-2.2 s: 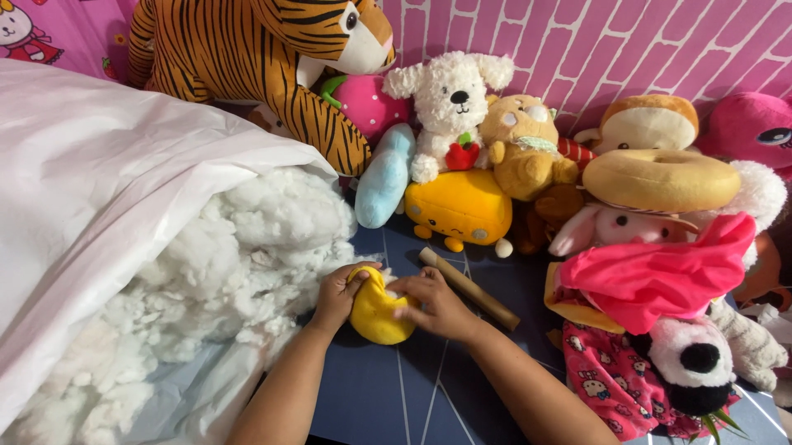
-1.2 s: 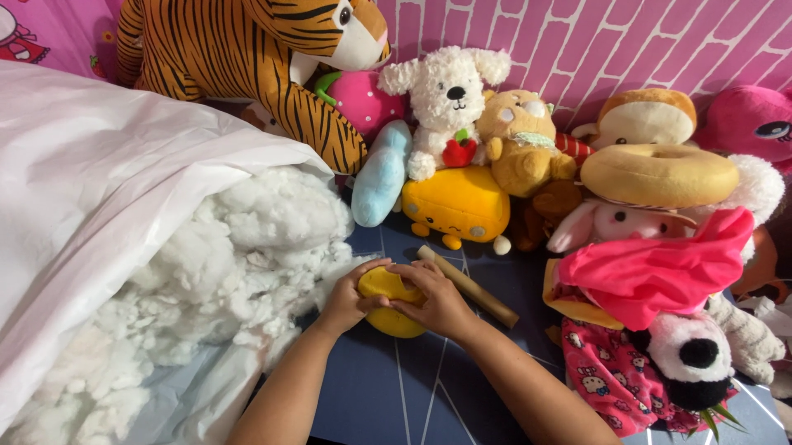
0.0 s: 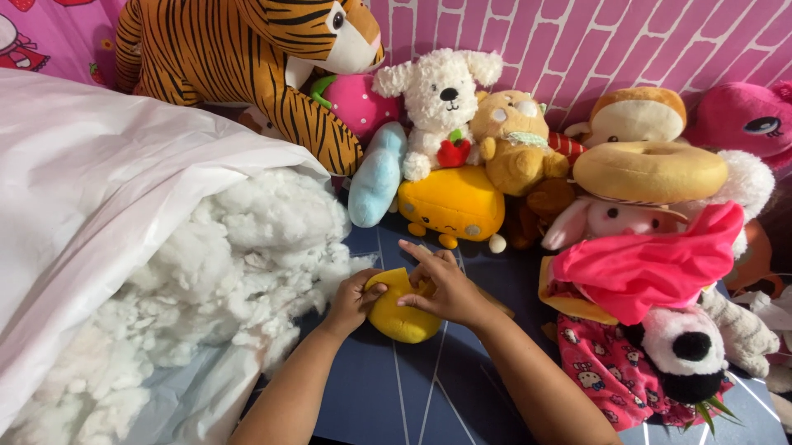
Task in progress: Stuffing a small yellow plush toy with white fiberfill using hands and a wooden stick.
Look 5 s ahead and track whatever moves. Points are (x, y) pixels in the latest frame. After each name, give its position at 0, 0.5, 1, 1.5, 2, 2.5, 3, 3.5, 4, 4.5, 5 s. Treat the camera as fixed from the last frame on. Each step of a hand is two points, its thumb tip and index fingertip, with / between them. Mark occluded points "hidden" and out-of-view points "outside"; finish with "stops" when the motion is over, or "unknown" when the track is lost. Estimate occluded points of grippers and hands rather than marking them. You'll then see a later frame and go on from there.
wooden stick: (491, 300) (491, 300) (499, 239) (452, 278) (471, 279) (447, 282) (465, 280) (454, 293) (431, 291) (453, 291) (450, 283)
left hand: (386, 285)/(390, 281) (377, 281)/(387, 275) (380, 283)/(391, 277) (374, 284)/(391, 280) (384, 307)/(402, 284) (400, 308)/(400, 288) (383, 299)/(401, 292) (383, 289)/(404, 294) (380, 288)/(396, 287) (371, 289)/(398, 287) (377, 286)/(398, 280)
right hand: (399, 306)/(403, 242) (407, 298)/(413, 236) (483, 228)/(484, 243) (431, 272)/(449, 272) (447, 273)/(473, 274) (428, 275)/(442, 268) (451, 263)/(465, 262) (427, 285)/(448, 284) (408, 283)/(419, 283) (431, 282)/(448, 276) (426, 279)/(446, 266)

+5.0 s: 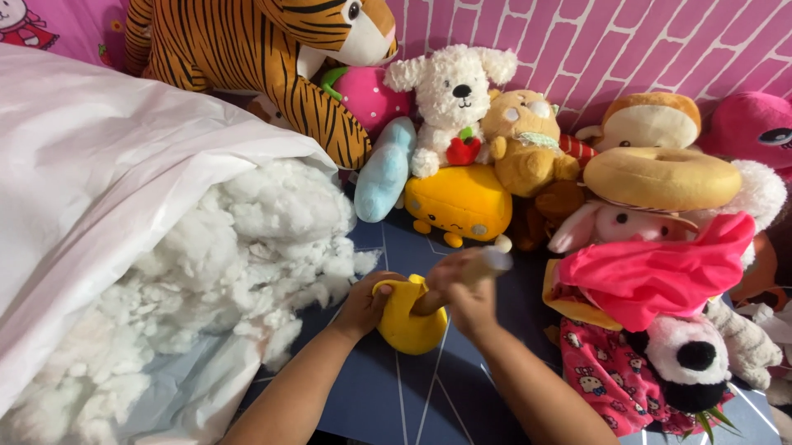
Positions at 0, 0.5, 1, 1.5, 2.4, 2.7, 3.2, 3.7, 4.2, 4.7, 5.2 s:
wooden stick: (462, 282) (443, 284) (469, 283) (449, 282) (453, 286) (443, 284) (447, 284) (471, 285) (436, 282) (463, 295) (448, 288)
left hand: (387, 282)/(408, 277) (387, 284)/(409, 280) (383, 285)/(409, 280) (384, 286)/(409, 282) (385, 292)/(409, 280) (390, 293)/(416, 282) (387, 292)/(410, 283) (387, 292)/(410, 280) (394, 297)/(414, 285) (381, 290)/(410, 278) (390, 286)/(407, 273)
right hand: (438, 277)/(459, 265) (421, 280)/(430, 277) (449, 270)/(468, 271) (426, 280)/(430, 274) (428, 279)/(448, 278) (419, 279)/(432, 279) (426, 281)/(430, 273) (448, 276)/(470, 276) (415, 282)/(424, 279) (434, 286)/(453, 288) (421, 286)/(434, 281)

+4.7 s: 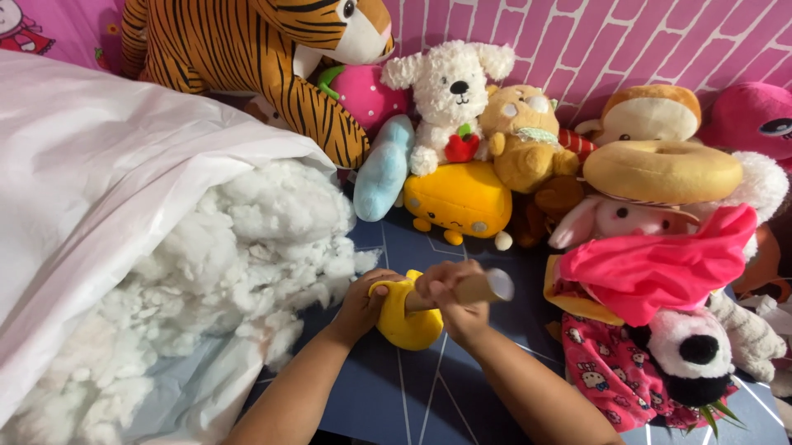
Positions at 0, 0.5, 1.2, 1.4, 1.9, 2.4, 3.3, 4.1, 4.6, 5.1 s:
small yellow plush toy: (408, 314) (407, 317) (405, 303) (401, 298) (401, 304) (400, 322) (415, 301) (401, 321) (414, 346) (414, 346)
wooden stick: (459, 292) (445, 285) (547, 268) (473, 221) (476, 285) stops
tuft of white fiberfill: hidden hidden hidden hidden (358, 259) (358, 259) (358, 259) (361, 263) (393, 263) (418, 250)
left hand: (378, 289)/(408, 276) (387, 284)/(405, 271) (371, 278)/(398, 268) (363, 273)/(393, 263) (375, 270)/(400, 268) (387, 286)/(401, 291) (407, 299)/(398, 277) (353, 273)/(360, 251) (383, 261)/(388, 252) (409, 289)/(397, 249)
right hand: (431, 283)/(450, 285) (418, 283)/(430, 278) (571, 267)/(587, 241) (453, 243)/(465, 217) (411, 317)/(408, 302) (424, 349)/(420, 338) (425, 291)/(429, 286) (423, 305)/(399, 264) (392, 303)/(398, 229) (426, 258)/(435, 235)

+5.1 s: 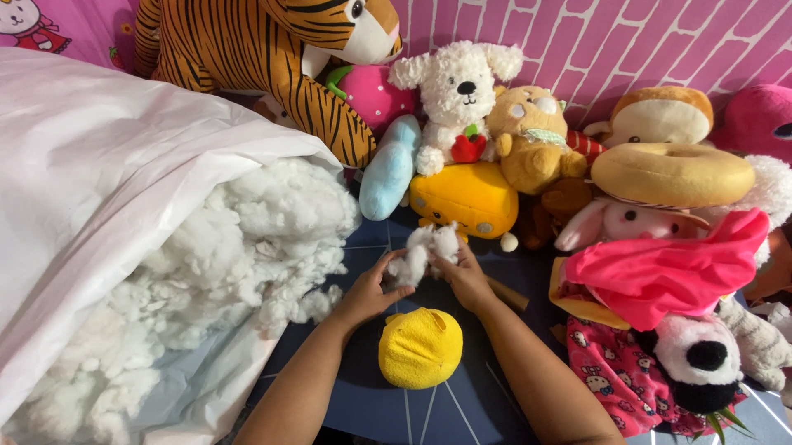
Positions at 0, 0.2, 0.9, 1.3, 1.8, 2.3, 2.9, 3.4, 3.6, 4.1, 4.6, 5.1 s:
small yellow plush toy: (420, 347) (420, 347) (420, 347) (420, 347) (422, 319) (414, 320) (419, 329) (413, 328) (424, 331) (416, 340) (402, 297) (392, 316)
tuft of white fiberfill: (426, 251) (419, 258) (437, 265) (460, 246) (430, 271) (415, 282) hidden hidden hidden hidden hidden hidden
left hand: (417, 291)/(405, 250) (404, 282)/(407, 255) (374, 277)/(389, 266) (393, 340)/(413, 270) (405, 302)/(411, 293) (406, 289)/(407, 285) (413, 310)/(416, 306) (412, 319)/(414, 300) (423, 339)/(417, 296) (416, 331)/(391, 332) (393, 276)/(398, 267) (404, 302)/(398, 282)
right hand: (434, 259)/(443, 236) (446, 250)/(426, 241) (426, 260)/(426, 250) (465, 230)/(464, 222) (441, 267)/(427, 260) (431, 289)/(416, 270) (423, 309)/(418, 297) (414, 336)/(429, 327) (429, 344)/(427, 320) (426, 359)/(429, 329) (404, 294)/(416, 279) (391, 346)/(420, 328)

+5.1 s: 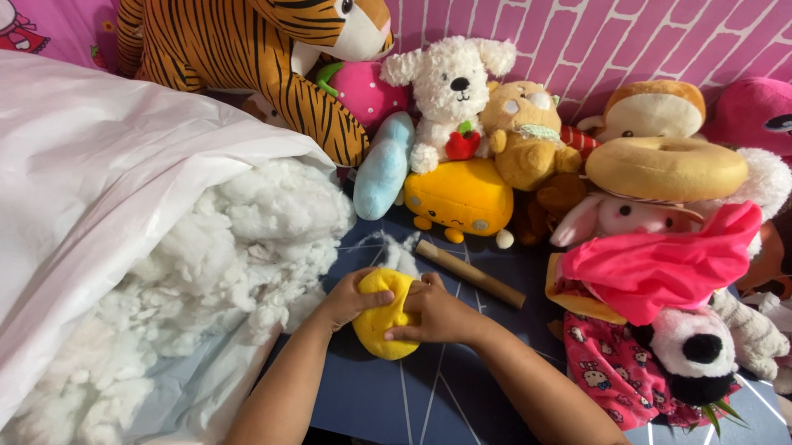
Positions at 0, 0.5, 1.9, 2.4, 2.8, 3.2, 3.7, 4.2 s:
small yellow plush toy: (386, 314) (386, 313) (382, 310) (393, 314) (380, 295) (399, 313) (381, 299) (383, 302)
tuft of white fiberfill: (397, 255) (397, 255) (405, 267) (410, 275) (392, 260) (410, 271) (394, 260) (394, 268)
left hand: (398, 300)/(392, 280) (392, 287)/(386, 280) (389, 277)/(378, 277) (409, 295)/(396, 280) (383, 262)/(375, 264) (412, 298)/(400, 277) (389, 272)/(379, 264) (388, 275)/(380, 269)
right hand: (385, 345)/(415, 326) (391, 331)/(388, 289) (404, 303)/(399, 306) (394, 294)/(408, 274) (396, 290)/(386, 289) (388, 288)/(407, 281) (398, 281)/(388, 291) (395, 289)/(402, 280)

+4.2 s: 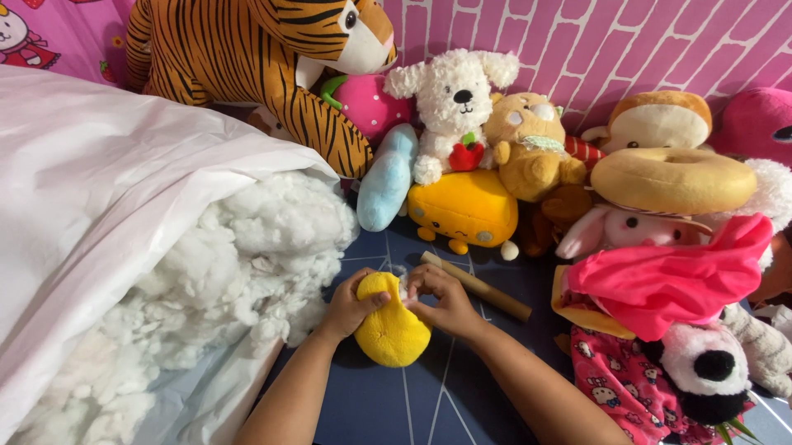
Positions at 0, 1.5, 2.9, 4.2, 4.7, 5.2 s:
left hand: (395, 293)/(387, 287) (396, 294)/(384, 287) (399, 288)/(393, 296) (380, 278)/(382, 287) (391, 291)/(378, 258) (406, 316)/(399, 285)
right hand: (402, 307)/(409, 299) (391, 309)/(406, 299) (392, 336)/(413, 325) (386, 339)/(402, 304) (387, 334)/(405, 320) (398, 329)/(415, 328)

